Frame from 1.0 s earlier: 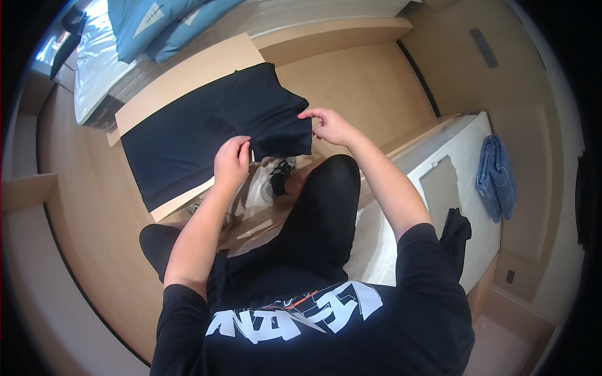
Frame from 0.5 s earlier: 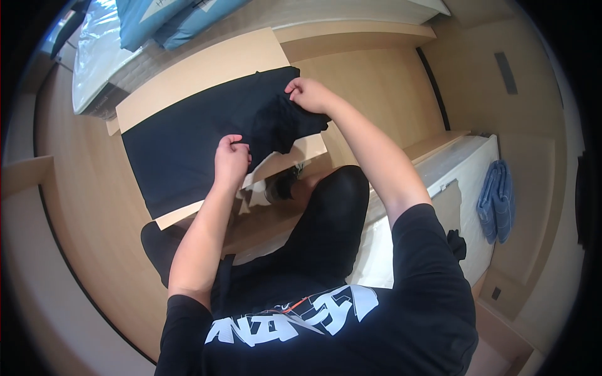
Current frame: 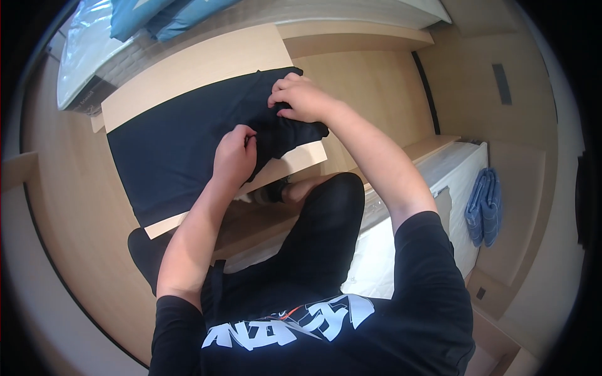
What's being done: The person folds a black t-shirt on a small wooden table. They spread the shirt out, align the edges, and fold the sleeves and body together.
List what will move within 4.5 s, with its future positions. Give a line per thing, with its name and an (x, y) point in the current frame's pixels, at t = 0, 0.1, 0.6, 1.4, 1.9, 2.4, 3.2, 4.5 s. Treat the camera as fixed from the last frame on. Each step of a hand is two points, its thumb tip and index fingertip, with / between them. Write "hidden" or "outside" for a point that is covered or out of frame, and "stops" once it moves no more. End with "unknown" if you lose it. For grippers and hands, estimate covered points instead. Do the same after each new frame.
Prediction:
black t-shirt: (205, 137) (204, 139) (198, 131) (209, 137) (203, 141) (207, 141) (225, 138) (227, 117)
left hand: (252, 139)/(252, 134) (243, 136)/(241, 130) (243, 136)/(235, 127) (274, 175)/(271, 172) (236, 205)/(236, 203) (259, 168)/(258, 175) (268, 202)/(265, 204) (167, 14)/outside
right hand: (283, 110)/(272, 103) (282, 102)/(277, 95) (280, 97)/(276, 93) (342, 126)/(333, 121) (271, 190)/(273, 176) (277, 175)/(279, 166) (323, 137)/(328, 131) (304, 137)/(301, 135)

